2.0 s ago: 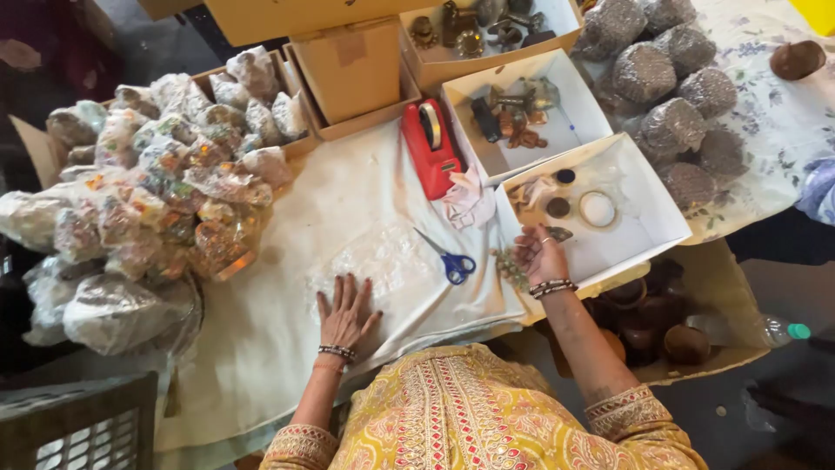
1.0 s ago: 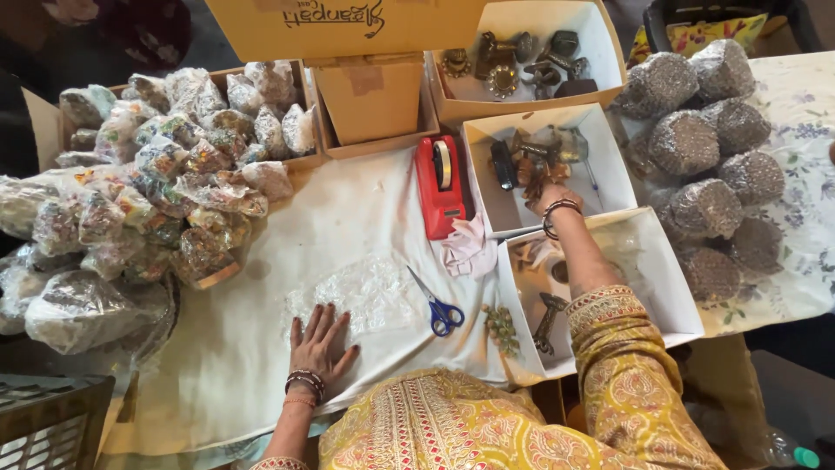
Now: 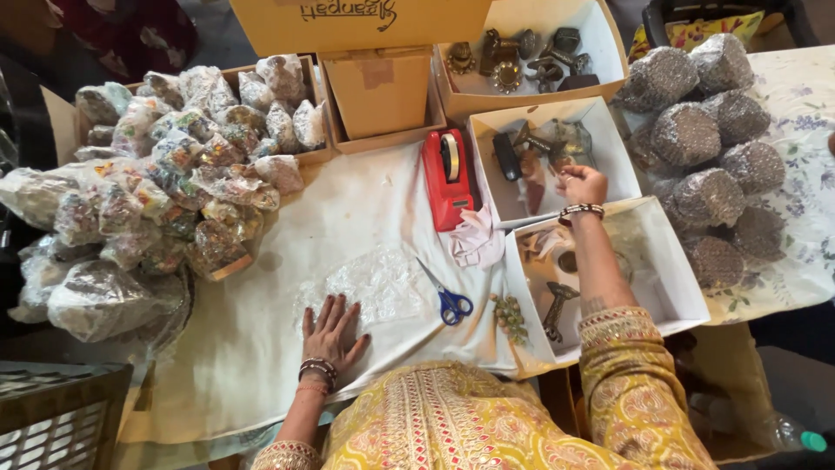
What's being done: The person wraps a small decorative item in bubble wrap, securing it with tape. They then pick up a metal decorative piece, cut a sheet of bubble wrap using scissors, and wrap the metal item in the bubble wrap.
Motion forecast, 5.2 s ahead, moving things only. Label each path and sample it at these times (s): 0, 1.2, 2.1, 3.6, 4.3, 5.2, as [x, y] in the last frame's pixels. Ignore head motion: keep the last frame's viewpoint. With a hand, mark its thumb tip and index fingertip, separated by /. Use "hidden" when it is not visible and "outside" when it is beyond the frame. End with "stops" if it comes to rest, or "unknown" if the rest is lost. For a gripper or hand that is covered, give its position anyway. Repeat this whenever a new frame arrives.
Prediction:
small red decorative item: [534, 193] hidden [402, 253] [382, 301] [363, 311] [357, 311]
clear bubble wrap sheet: [365, 290] [365, 290] [365, 290] [355, 322] stops
left hand: [365, 337]/[356, 301] [363, 344]/[354, 310] [366, 346]/[355, 308] [339, 347]/[337, 330] [339, 360]/[336, 342] [325, 377]/[335, 363]
right hand: [562, 171]/[563, 169] [504, 193]/[517, 193] [428, 260]/[420, 262] [376, 319]/[388, 296] [356, 328]/[372, 308] [362, 334]/[367, 315]

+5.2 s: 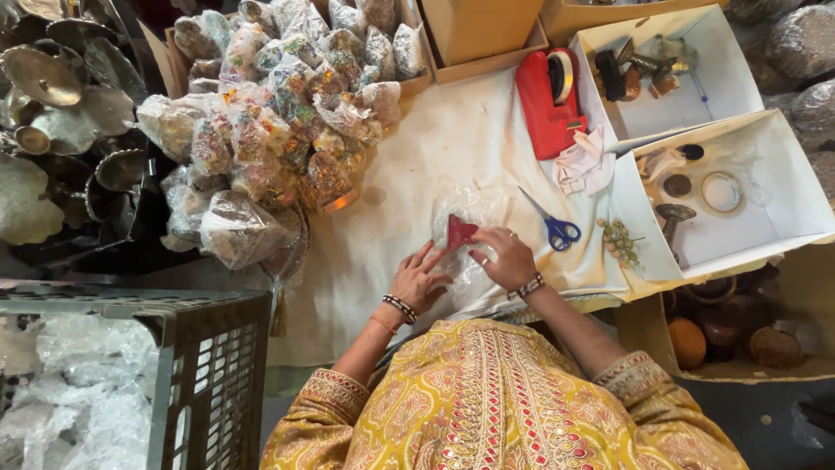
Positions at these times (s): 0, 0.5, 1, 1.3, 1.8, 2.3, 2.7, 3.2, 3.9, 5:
clear bubble wrap sheet: [467, 242] [468, 228] [471, 217] [467, 209] [469, 219] [472, 220] [473, 233] [460, 228] [454, 232] [467, 231]
left hand: [438, 294]/[448, 281] [446, 234]/[442, 233] [469, 246]/[474, 234] [464, 246]/[471, 231] [450, 195]/[434, 164] [465, 217]/[463, 214] [462, 247]/[468, 224] [461, 252]/[467, 241] [434, 254]/[442, 240] [461, 250]/[461, 238]
right hand: [472, 252]/[476, 234] [483, 256]/[487, 245] [490, 223]/[498, 228] [484, 240]/[471, 220] [476, 240]/[470, 224] [473, 247]/[469, 225] [474, 245]/[477, 237] [475, 239]/[471, 214] [472, 248]/[465, 231] [483, 239]/[478, 234]

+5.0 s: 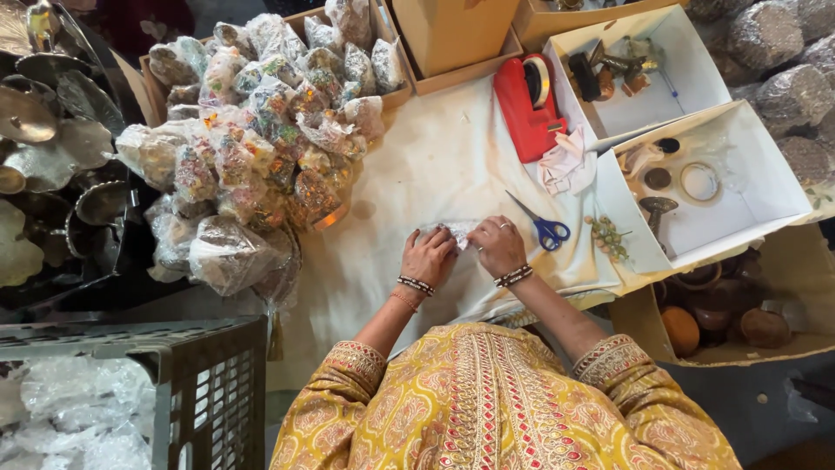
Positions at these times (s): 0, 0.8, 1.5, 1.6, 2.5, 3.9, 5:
left hand: [454, 254]/[453, 242] [454, 253]/[454, 240] [454, 253]/[451, 239] [453, 253]/[451, 240] [428, 275]/[428, 267] [424, 269]/[434, 234] [429, 238]/[436, 225]
right hand: [475, 241]/[469, 237] [469, 246]/[464, 244] [502, 231]/[503, 233] [510, 231]/[511, 238] [471, 254]/[454, 236] [463, 254]/[453, 237] [471, 269]/[456, 244]

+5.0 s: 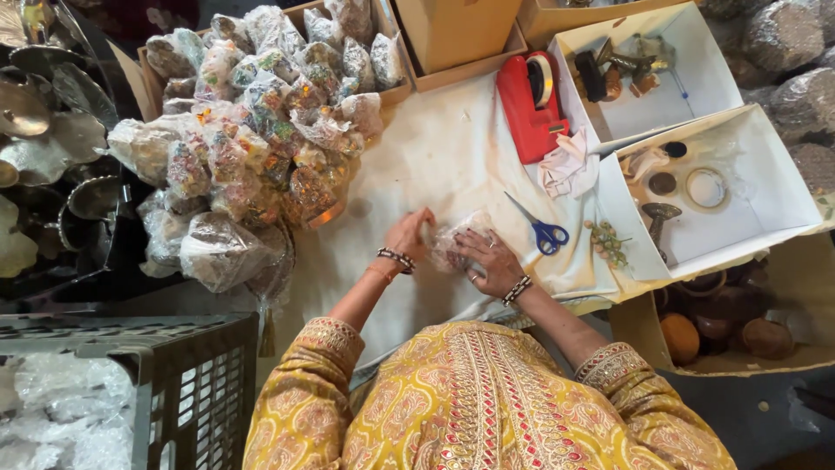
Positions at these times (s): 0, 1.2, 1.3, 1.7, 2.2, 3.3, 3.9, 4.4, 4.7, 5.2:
left hand: [428, 239]/[435, 227] [453, 254]/[449, 233] [453, 255]/[449, 221] [456, 261]/[452, 235] [452, 262]/[446, 246] [452, 259]/[453, 240] [457, 258]/[458, 244] [447, 249]/[447, 238] [452, 251]/[451, 244] [450, 255]/[441, 229]
right hand: [470, 271]/[455, 246] [472, 270]/[454, 246] [475, 271]/[455, 246] [479, 271]/[460, 244] [506, 243]/[506, 251] [455, 259]/[459, 241] [465, 249]/[469, 242] [467, 248]/[471, 232] [448, 253]/[480, 208] [510, 207]/[501, 211]

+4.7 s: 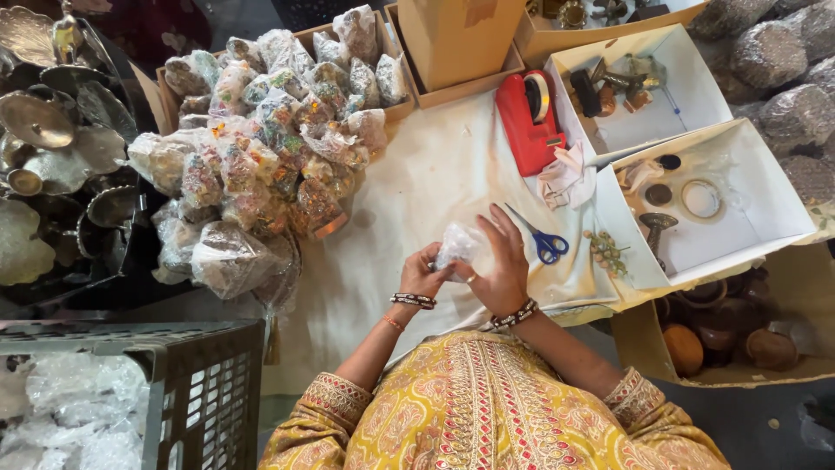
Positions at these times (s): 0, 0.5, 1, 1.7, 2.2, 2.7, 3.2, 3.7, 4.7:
clear bubble wrap sheet: [459, 248] [454, 250] [457, 255] [457, 261] [451, 260] [454, 260] [472, 263] [467, 265] [474, 265]
left hand: [457, 262]/[455, 256] [455, 266]/[446, 240] [462, 273]/[447, 246] [455, 268]/[454, 251] [452, 265]/[444, 248] [455, 271]/[441, 256] [455, 270]/[462, 262] [458, 272]/[453, 263] [468, 267]/[463, 265]
right hand: [454, 262]/[485, 217] [513, 218]/[504, 223] [467, 244]/[475, 235] [476, 262]/[467, 249] [466, 255]/[464, 246] [462, 263]/[454, 255] [476, 255]/[467, 257] [468, 262]/[466, 259] [479, 257]/[467, 263]

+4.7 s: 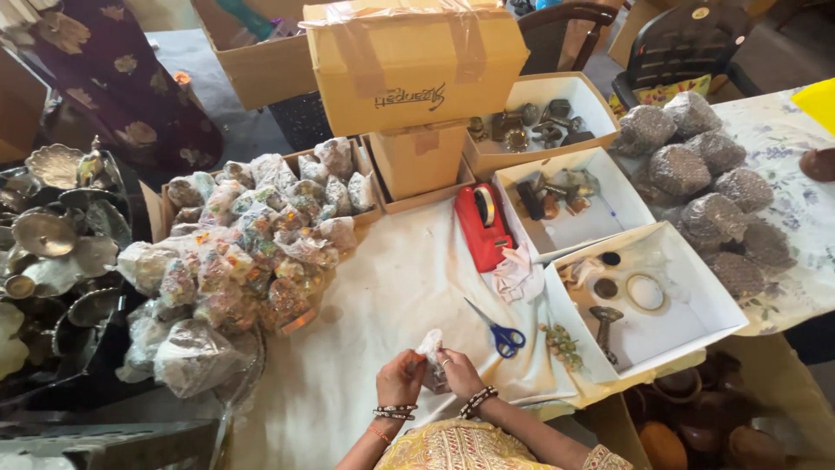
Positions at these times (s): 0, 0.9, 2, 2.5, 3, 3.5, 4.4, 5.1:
clear bubble wrap sheet: [432, 359] [440, 360] [419, 357] [389, 376] [384, 375] [307, 318] [277, 306] [274, 304]
left hand: [424, 361]/[420, 360] [446, 377]/[433, 358] [393, 358]/[415, 357] [364, 375]/[386, 372] [379, 379]/[385, 376] [304, 331]/[307, 327] [280, 314]/[273, 319] [275, 315]/[267, 321]
right hand: [438, 351]/[428, 358] [441, 349]/[434, 361] [424, 356]/[414, 344] [394, 371]/[387, 364] [383, 372]/[375, 367] [403, 369]/[404, 370] [417, 366]/[419, 371] [411, 368]/[415, 371]

